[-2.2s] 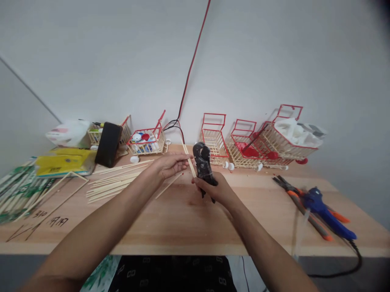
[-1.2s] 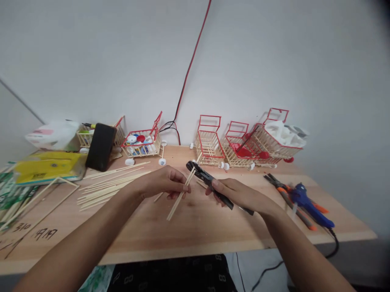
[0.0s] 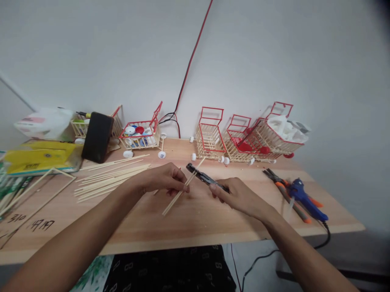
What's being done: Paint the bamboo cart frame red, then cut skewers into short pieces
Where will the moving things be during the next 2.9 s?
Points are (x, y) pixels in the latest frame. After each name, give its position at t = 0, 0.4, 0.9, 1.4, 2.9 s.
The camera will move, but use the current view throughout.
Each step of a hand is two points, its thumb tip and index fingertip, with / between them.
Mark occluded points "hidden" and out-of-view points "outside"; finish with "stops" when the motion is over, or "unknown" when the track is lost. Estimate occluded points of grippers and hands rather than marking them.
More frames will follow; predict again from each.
black cutting shears: (208, 180) (211, 186) (210, 191) stops
pair of bamboo skewers: (181, 191) (186, 195) (188, 202) (186, 203) (179, 207)
left hand: (190, 192)/(187, 196) (195, 197)/(188, 201) (197, 204)/(190, 208) (193, 206)/(189, 209) (189, 203)/(181, 206)
right hand: (210, 186)/(216, 200) (212, 191)/(224, 207) (212, 195)/(229, 212) (210, 197)/(229, 215) (214, 193)/(228, 212)

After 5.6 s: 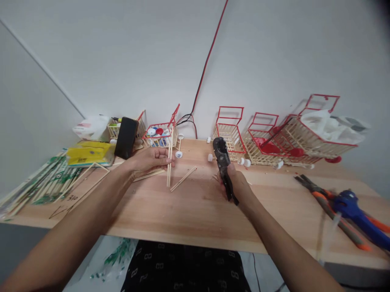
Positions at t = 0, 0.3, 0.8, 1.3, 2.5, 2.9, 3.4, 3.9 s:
black cutting shears: (224, 165) (223, 166) (223, 166) (223, 167) (232, 186) (228, 185) (226, 185) (226, 188)
pair of bamboo skewers: (170, 161) (169, 158) (171, 153) (172, 153) (205, 194) (204, 194) (203, 196) (203, 200)
left hand: (175, 162)/(174, 160) (174, 159)/(172, 158) (175, 161)/(173, 161) (176, 159)/(173, 164) (211, 200)/(212, 200) (208, 200)/(211, 201) stops
right hand: (230, 165)/(220, 184) (228, 166)/(220, 185) (228, 165)/(220, 184) (228, 165)/(221, 184) (235, 188)/(235, 205) (230, 189)/(237, 207) (228, 188)/(239, 208) (226, 192)/(242, 211)

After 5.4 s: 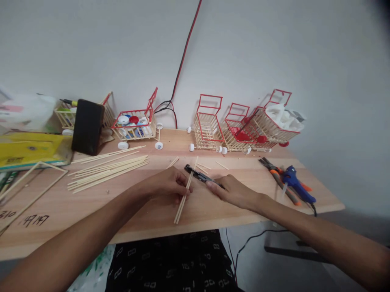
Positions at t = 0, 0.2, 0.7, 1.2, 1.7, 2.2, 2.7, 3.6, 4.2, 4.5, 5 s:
black cutting shears: (205, 179) (202, 176) (202, 177) (204, 180) (210, 172) (221, 143) (240, 144) (241, 142) (249, 141) (255, 140) (266, 146)
pair of bamboo skewers: (185, 195) (183, 193) (183, 193) (184, 195) (165, 175) (167, 163) (167, 152) (181, 142) (185, 143) stops
cut bamboo sticks: (173, 163) (173, 163) (173, 163) (173, 163) (173, 162) (174, 162) (173, 154) (184, 143) (187, 143) stops
short bamboo piece: hidden hidden hidden hidden hidden hidden hidden hidden (159, 157) (158, 161) (156, 167)
left hand: (193, 197)/(193, 197) (190, 194)/(191, 194) (191, 195)/(191, 195) (191, 198)/(191, 197) (175, 171)/(172, 175) (162, 168)/(166, 169) (162, 159)/(164, 161) (188, 143)/(182, 142) (167, 144)/(168, 147) (154, 154)/(153, 160) (147, 169)/(148, 172)
right hand: (206, 184)/(219, 196) (203, 183)/(210, 191) (204, 182)/(216, 195) (205, 185)/(219, 196) (215, 177)/(220, 195) (229, 145)/(209, 158) (249, 146)/(223, 157) (250, 144)/(225, 155) (258, 144)/(230, 154) (264, 145)/(234, 153) (273, 149)/(244, 158)

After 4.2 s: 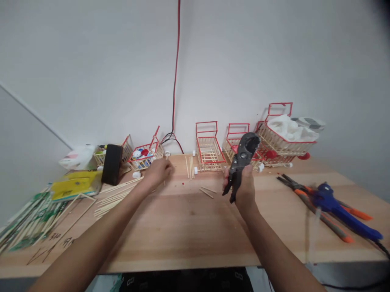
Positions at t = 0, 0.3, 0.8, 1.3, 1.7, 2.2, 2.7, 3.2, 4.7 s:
black cutting shears: (241, 162) (246, 161) (258, 166) (258, 193) (253, 193) (264, 158) (264, 162) (290, 166) (264, 165)
short bamboo piece: (165, 183) (163, 187) (161, 193) (191, 196) (195, 193) (206, 185) hidden hidden (208, 196)
left hand: (171, 170)/(172, 173) (161, 180)/(161, 186) (153, 196)/(154, 198) (185, 202)/(188, 204) (199, 193)/(199, 195) (203, 184)/(205, 188) (205, 186)/(205, 192) (226, 184)/(228, 187) (111, 191)/(114, 192)
right hand: (249, 165)/(226, 176) (255, 166)/(230, 175) (263, 169)/(241, 180) (250, 195)/(266, 207) (245, 195)/(264, 204) (273, 162)/(248, 164) (273, 165)/(250, 165) (302, 171)/(270, 166) (275, 166)/(253, 167)

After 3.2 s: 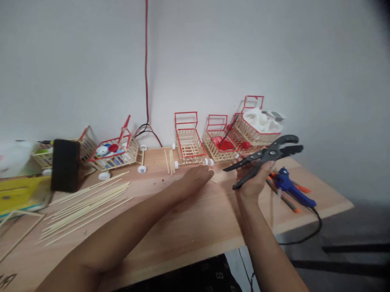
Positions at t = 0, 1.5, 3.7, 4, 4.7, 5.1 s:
black cutting shears: (264, 157) (243, 157) (246, 157) (250, 157) (256, 158) (253, 159)
short bamboo piece: (214, 181) (214, 181) (214, 181) (214, 181) (197, 179) (186, 179)
short bamboo stick: hidden hidden (132, 210) (122, 212) (95, 218) (95, 218)
left hand: (207, 177)/(209, 180) (67, 202)/(71, 202) (123, 217)/(132, 217) (144, 191)/(148, 194) (203, 184)/(207, 185) (191, 180)/(192, 184)
right hand: (274, 162)/(247, 158) (253, 158)/(232, 159) (260, 158)/(236, 158) (262, 157)/(237, 157) (270, 159)/(246, 161) (265, 159)/(244, 161)

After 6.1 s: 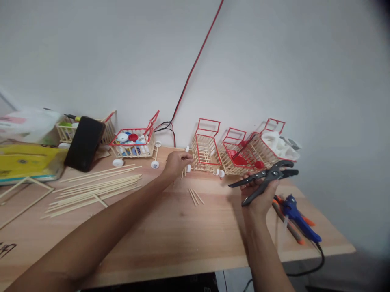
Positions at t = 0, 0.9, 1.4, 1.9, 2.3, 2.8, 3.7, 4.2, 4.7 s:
short bamboo piece: (188, 157) (191, 161) (190, 158) (189, 156) (189, 159) (194, 163) (194, 158) (196, 162) hidden

